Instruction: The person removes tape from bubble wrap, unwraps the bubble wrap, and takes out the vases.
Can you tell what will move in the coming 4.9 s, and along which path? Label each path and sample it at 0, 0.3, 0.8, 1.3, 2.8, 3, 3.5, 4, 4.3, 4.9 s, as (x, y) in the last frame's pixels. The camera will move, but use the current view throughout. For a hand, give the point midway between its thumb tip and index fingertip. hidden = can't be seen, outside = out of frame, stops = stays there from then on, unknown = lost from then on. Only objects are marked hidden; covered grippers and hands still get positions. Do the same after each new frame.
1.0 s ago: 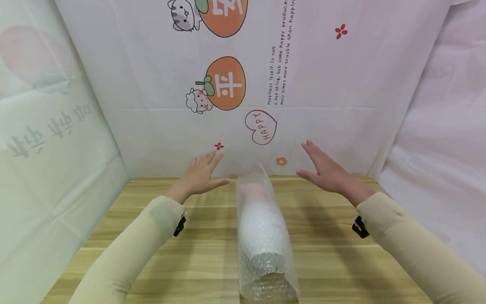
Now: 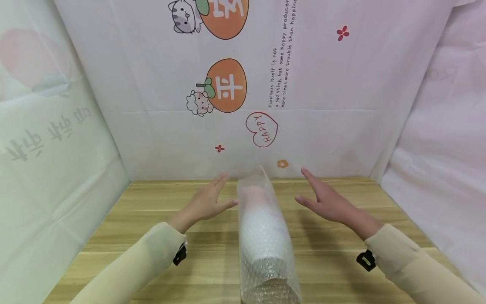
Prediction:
left hand: (238, 188) (240, 192) (246, 199) (249, 207) (252, 214) stops
right hand: (304, 182) (303, 188) (300, 201) (296, 210) (283, 226) stops

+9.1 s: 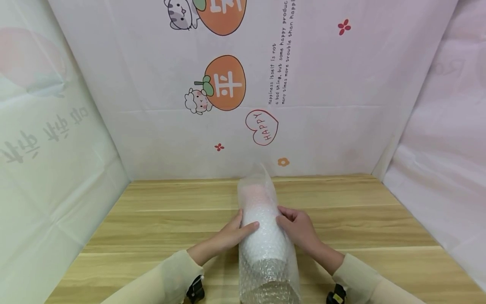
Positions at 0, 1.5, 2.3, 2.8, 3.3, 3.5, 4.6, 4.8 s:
right hand: (282, 212) (282, 212) (283, 211) (283, 212) (284, 210) (286, 212) (286, 197) (282, 195)

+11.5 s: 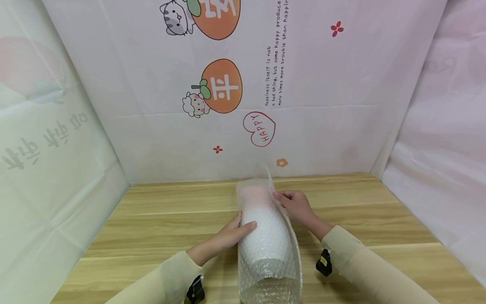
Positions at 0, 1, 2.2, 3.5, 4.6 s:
clear bubble wrap sheet: (267, 239) (271, 238) (275, 239) stops
right hand: (279, 194) (288, 194) (301, 199) (311, 209) (302, 220)

